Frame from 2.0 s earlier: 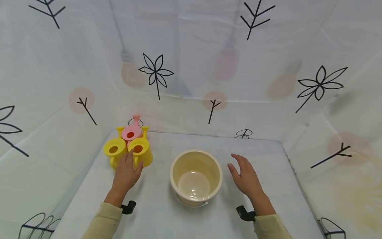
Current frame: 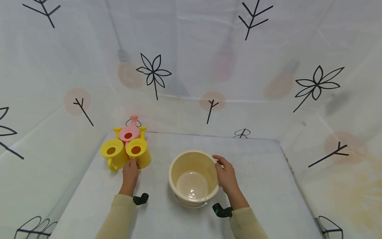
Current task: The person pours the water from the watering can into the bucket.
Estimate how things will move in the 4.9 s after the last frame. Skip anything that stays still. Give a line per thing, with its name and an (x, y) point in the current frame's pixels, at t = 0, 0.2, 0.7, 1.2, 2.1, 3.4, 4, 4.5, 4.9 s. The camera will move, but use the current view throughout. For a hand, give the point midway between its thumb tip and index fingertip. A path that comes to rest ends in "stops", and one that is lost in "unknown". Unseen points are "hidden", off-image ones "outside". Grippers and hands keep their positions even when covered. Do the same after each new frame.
yellow watering can: (139, 152) (139, 152) (141, 154) (144, 158) (147, 157) (150, 161) (156, 164) (160, 164) (163, 165)
left hand: (141, 162) (140, 162) (140, 163) (139, 169) (138, 166) (137, 162) (142, 163) (147, 161) (152, 161)

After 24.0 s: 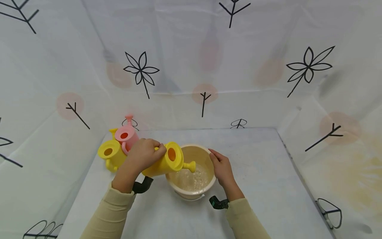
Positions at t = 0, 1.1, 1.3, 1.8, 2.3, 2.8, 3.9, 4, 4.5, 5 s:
yellow watering can: (164, 161) (164, 161) (164, 162) (164, 161) (165, 162) (165, 162) (161, 162) (161, 162) (158, 163) (156, 163)
left hand: (164, 153) (164, 154) (164, 154) (166, 154) (168, 154) (169, 154) (159, 155) (158, 156) (154, 159) (149, 160)

